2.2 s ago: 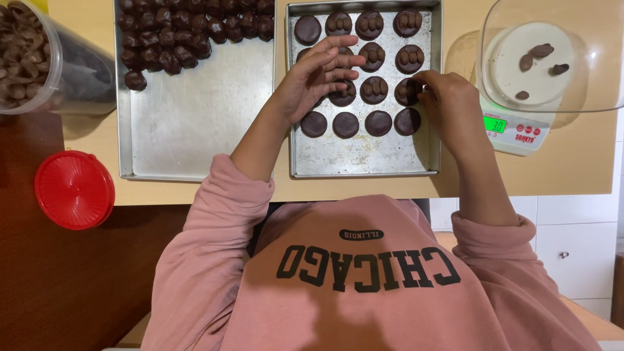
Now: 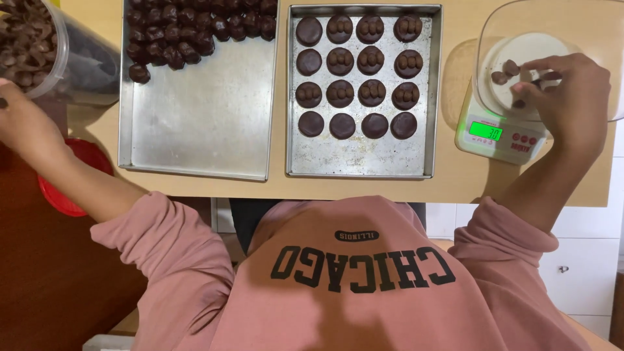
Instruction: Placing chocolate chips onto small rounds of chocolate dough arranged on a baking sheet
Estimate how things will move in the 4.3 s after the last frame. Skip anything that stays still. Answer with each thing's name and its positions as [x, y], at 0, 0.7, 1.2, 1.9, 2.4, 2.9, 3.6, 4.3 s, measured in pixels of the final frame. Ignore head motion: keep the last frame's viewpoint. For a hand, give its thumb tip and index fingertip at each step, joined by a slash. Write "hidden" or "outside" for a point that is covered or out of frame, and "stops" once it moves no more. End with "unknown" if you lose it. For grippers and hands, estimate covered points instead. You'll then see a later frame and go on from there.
clear plastic jug of chocolate chips: [55, 55] [189, 62] [357, 91] [398, 105] [217, 90] [61, 70] [69, 72] [84, 72]
handful of chocolate chips: hidden hidden hidden [444, 125] [593, 51] [526, 80] stops
left hand: [7, 85]/[26, 83] [159, 120]/[134, 115] [307, 115]/[282, 113] [345, 114]/[324, 106] [178, 140]/[154, 135] [5, 119]/[15, 103] [9, 111]/[27, 94] [377, 124]/[375, 115]
right hand: [515, 88]/[524, 67] [397, 88]/[403, 60] [318, 121]/[324, 77] [385, 46]/[385, 75] [604, 12]/[573, 31] [576, 66]/[568, 53] [544, 85]/[544, 79] [383, 110]/[384, 103]

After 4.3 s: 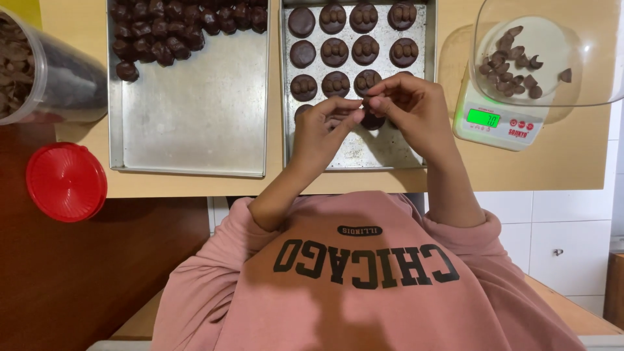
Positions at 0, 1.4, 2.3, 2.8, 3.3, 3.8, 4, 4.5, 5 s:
chocolate chip: [367, 100] [335, 117] stops
left hand: [363, 115]/[361, 106] [267, 115]/[266, 95] [285, 107]/[288, 87] [321, 118]/[332, 105] [360, 121]/[360, 103] [346, 117]/[344, 102] [338, 112]/[336, 96] [326, 105]/[327, 91] [325, 105]/[325, 91]
right hand: [369, 101]/[370, 94] [344, 117]/[339, 114] [478, 47]/[479, 38] [506, 66]/[506, 61] [361, 115]/[358, 109] [353, 110]/[350, 107] [362, 102]/[356, 94] [350, 115]/[345, 107] [357, 106]/[349, 102]

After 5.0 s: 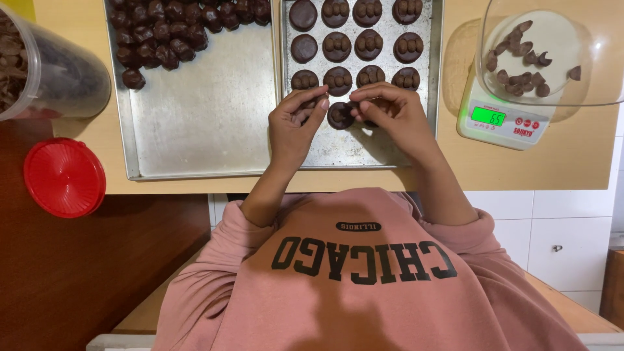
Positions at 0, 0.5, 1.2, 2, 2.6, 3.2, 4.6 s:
chocolate chip: [354, 104] [358, 104] [346, 108] [340, 114] hidden hidden hidden
right hand: [360, 105]/[351, 100] [365, 106]/[362, 99] [348, 112]/[345, 97] [347, 116]/[339, 106] [347, 118]/[336, 104] [332, 118]/[339, 103] [358, 118]/[345, 98]

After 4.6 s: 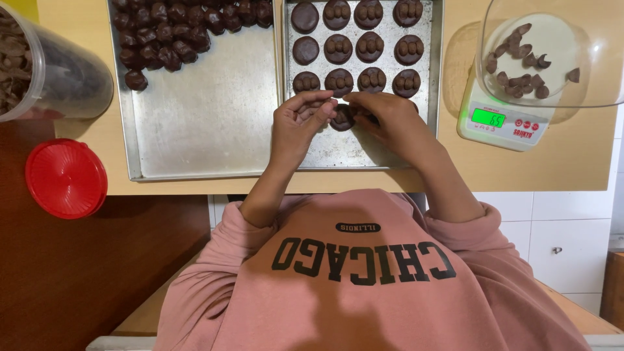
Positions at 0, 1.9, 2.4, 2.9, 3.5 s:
left hand: [331, 106]/[331, 95] [356, 147]/[348, 117] unknown
right hand: [359, 120]/[346, 100] [389, 100]/[382, 95] [552, 40]/[551, 37] [547, 44]/[552, 28] [514, 59]/[528, 44]

